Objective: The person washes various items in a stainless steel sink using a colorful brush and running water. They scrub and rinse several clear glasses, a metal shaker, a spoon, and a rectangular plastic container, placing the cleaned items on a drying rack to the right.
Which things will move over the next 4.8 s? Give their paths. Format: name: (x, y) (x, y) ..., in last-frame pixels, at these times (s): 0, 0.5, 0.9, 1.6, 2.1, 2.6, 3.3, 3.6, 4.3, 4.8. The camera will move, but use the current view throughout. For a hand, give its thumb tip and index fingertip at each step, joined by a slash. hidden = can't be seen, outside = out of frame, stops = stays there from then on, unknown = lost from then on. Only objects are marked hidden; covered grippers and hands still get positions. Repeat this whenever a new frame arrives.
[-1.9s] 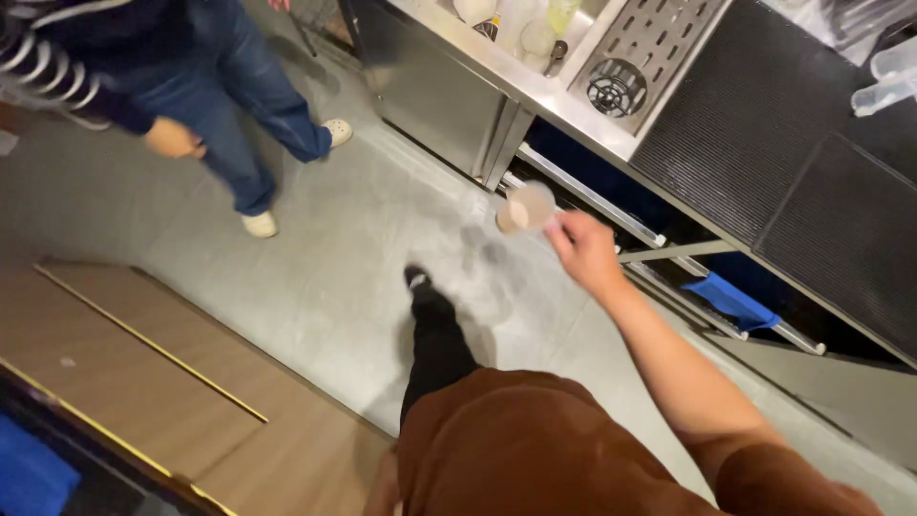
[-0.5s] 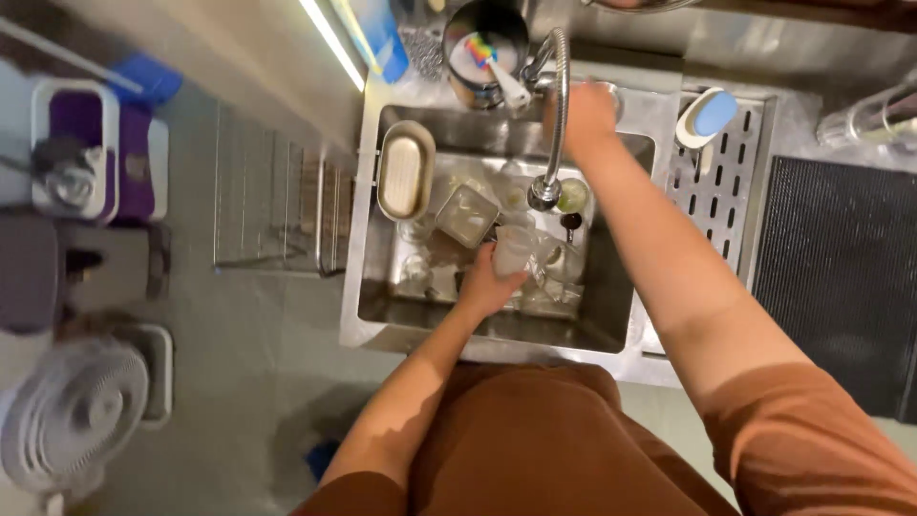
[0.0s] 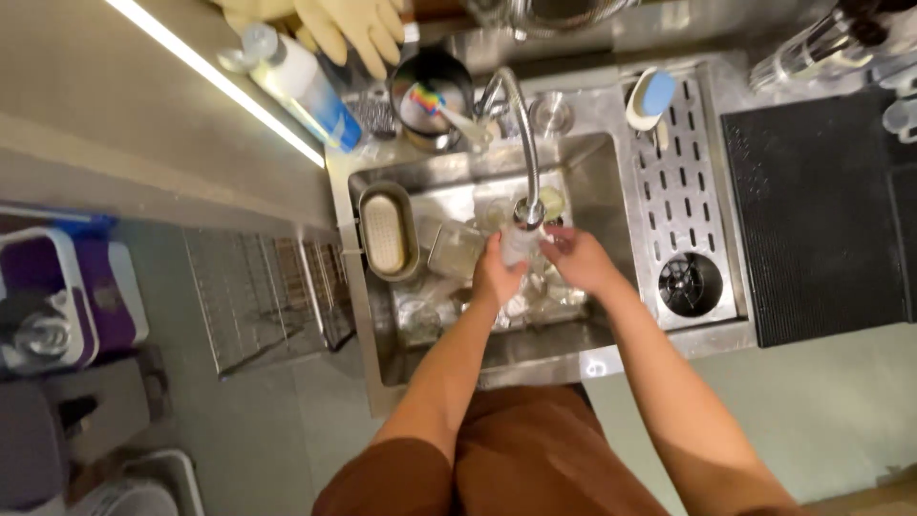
translucent plastic measuring cup: (520, 245) (529, 288) (466, 282) (468, 277) (453, 272) (516, 232) (527, 267) (508, 267) (518, 270) (526, 252)
rainbow sponge brush with white handle: (447, 113) (440, 105) (486, 146) (490, 288) (515, 255) (478, 197) (426, 116) stops
left hand: (528, 264)/(500, 234) (538, 269)/(524, 274) (481, 304)/(460, 275) (459, 293)/(471, 262) (455, 296)/(439, 257) (531, 247)/(499, 222) (542, 287)/(510, 261) (510, 289)/(503, 248) (525, 297)/(516, 265) (541, 270)/(527, 254)
right hand: (546, 251)/(542, 235) (451, 128)/(451, 124) (557, 176)/(547, 166) (536, 304)/(520, 305) (581, 290)/(554, 291) unknown

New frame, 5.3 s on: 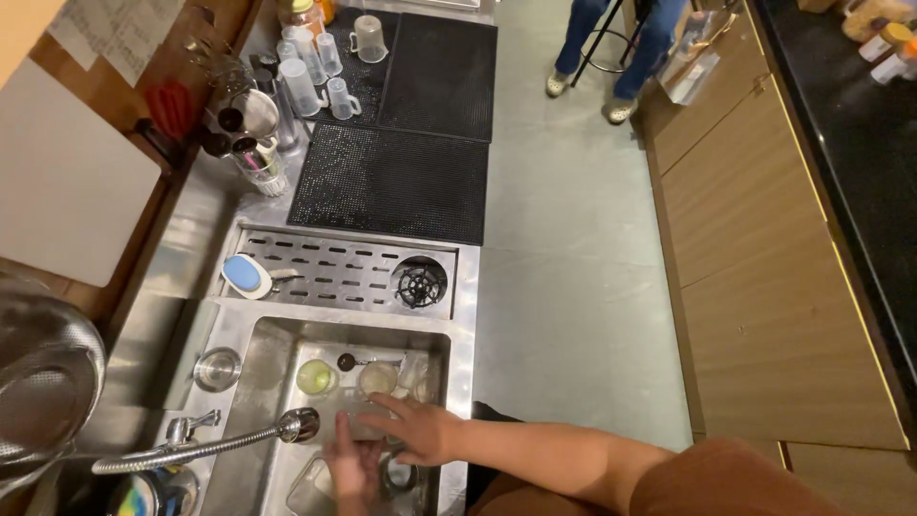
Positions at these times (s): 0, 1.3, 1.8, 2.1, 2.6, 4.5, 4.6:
translucent plastic measuring cup: (367, 427) (417, 266) (363, 59) (351, 80) hidden hidden hidden
tall clear drinking glass: (377, 378) hidden hidden hidden (384, 384) (387, 423) (385, 439)
clear cup: hidden (377, 373) (376, 381) (375, 394) (390, 291) hidden hidden
left hand: (343, 415)/(332, 419) (394, 383)/(355, 376) (406, 379)/(355, 389) (405, 392)/(358, 409) (401, 390)/(377, 388) (340, 441)/(366, 430) (355, 439)/(353, 450)
right hand: (394, 462)/(365, 417) (420, 273)/(406, 243) (364, 63)/(372, 37) (357, 91)/(351, 63) (388, 294)/(363, 281) unknown

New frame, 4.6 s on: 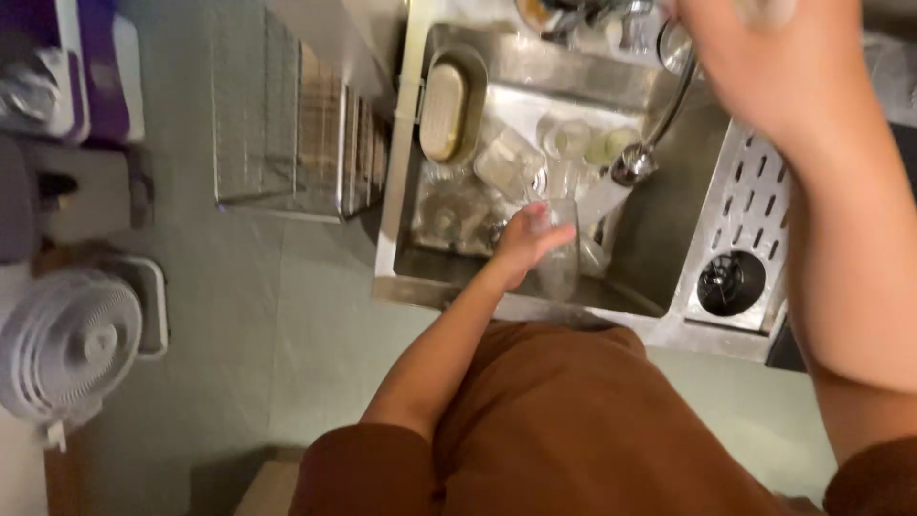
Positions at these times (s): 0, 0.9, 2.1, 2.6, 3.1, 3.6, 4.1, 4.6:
tall clear drinking glass: (556, 249) (555, 233) (624, 203) (578, 247) (586, 230) (599, 216) (608, 201) (600, 205)
left hand: (574, 229)/(543, 211) (541, 249)/(550, 199) (615, 235)/(601, 180) (589, 221)/(571, 231) (566, 258)/(594, 206) (582, 236)/(591, 197) (589, 232)/(589, 189) (585, 247)/(583, 184)
right hand: outside/(714, 26) (569, 211)/(563, 213) (703, 331)/(691, 330) (659, 247)/(647, 238) (555, 205)/(557, 198) (570, 220)/(572, 214) (622, 209)/(610, 211) (605, 236)/(599, 202)

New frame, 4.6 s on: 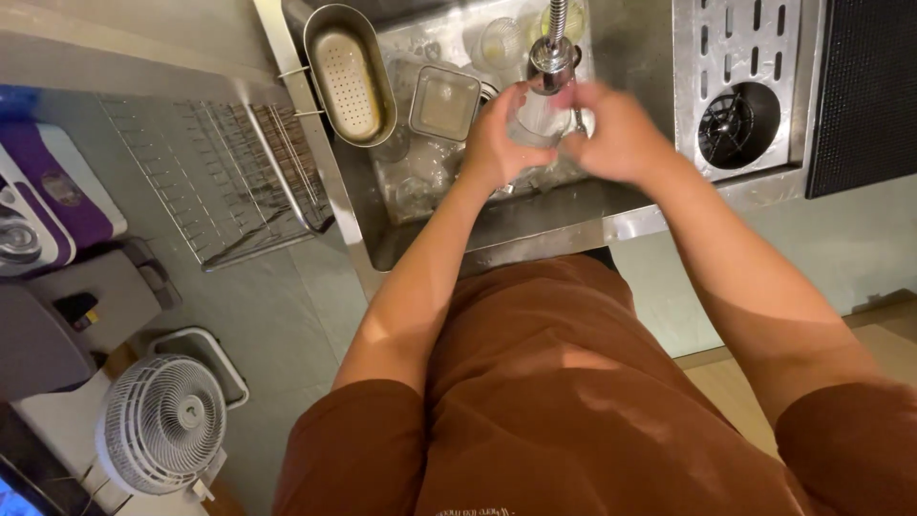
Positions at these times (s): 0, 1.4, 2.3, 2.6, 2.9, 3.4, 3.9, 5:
tall clear drinking glass: (540, 115) (725, 137) outside (891, 49) stops
small clear glass: hidden (556, 155) (531, 118) (519, 107) (546, 115) (515, 116) (511, 114) (526, 120)
left hand: (555, 157)/(528, 88) (550, 192)/(536, 142) (517, 107)/(517, 93) (490, 94)/(509, 82) (527, 88)/(535, 87) (513, 116)/(505, 105) (518, 116)/(512, 93) (505, 95)/(503, 118)
right hand: (568, 140)/(548, 104) (764, 152)/(821, 75) outside unknown

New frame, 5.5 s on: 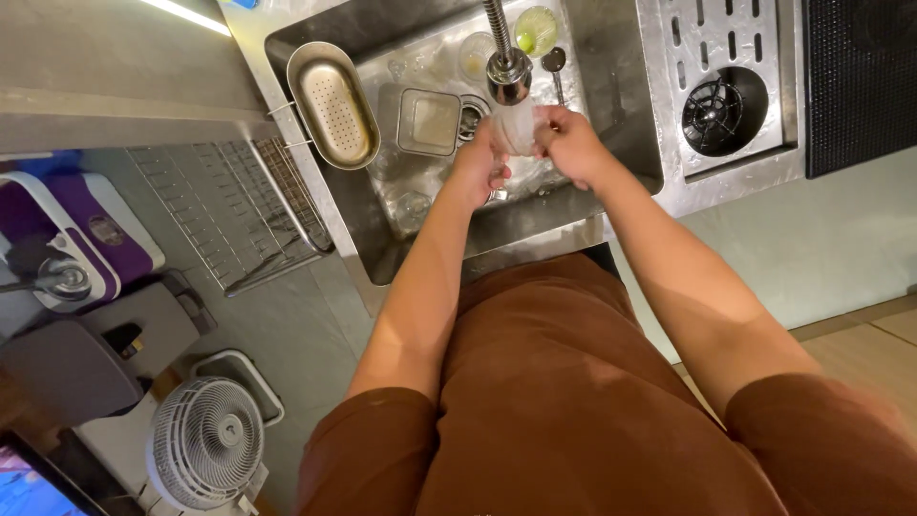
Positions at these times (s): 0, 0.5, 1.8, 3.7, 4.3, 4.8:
small clear glass: (519, 130) (567, 109) (706, 114) hidden hidden hidden
stainless steel pitcher with handle: (474, 185) (474, 185) (474, 185) (480, 115) (548, 143) (534, 163)
left hand: (488, 113)/(505, 147) (522, 131)/(519, 109) (694, 183)/(669, 110) (521, 131)/(476, 138) (538, 139)/(513, 111) (547, 147)/(529, 134)
right hand: (542, 124)/(534, 130) (588, 110)/(581, 95) (690, 154)/(718, 80) unknown

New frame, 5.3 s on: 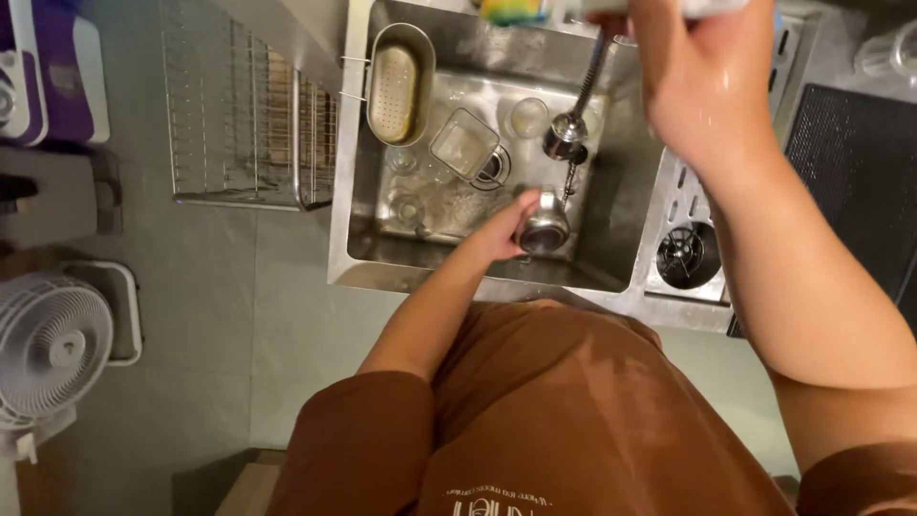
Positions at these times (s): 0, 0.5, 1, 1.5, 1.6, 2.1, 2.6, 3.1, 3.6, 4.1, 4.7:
rainbow sponge brush with white handle: hidden (552, 218) (570, 187) (603, 22) hidden hidden hidden hidden hidden hidden hidden
stainless steel pitcher with handle: (543, 225) (516, 208) (517, 202) (539, 178) (542, 168) (534, 199) (517, 190) (529, 203) (524, 188) (520, 201) (532, 183)
left hand: (561, 231)/(544, 196) (521, 238)/(505, 176) (502, 226)/(510, 180) (552, 212)/(518, 157) (560, 196)/(530, 147) (523, 173)/(527, 183) (531, 227)/(510, 168) (536, 233)/(518, 174) (502, 228)/(470, 200) (513, 201)/(483, 180) (474, 231)/(461, 190)

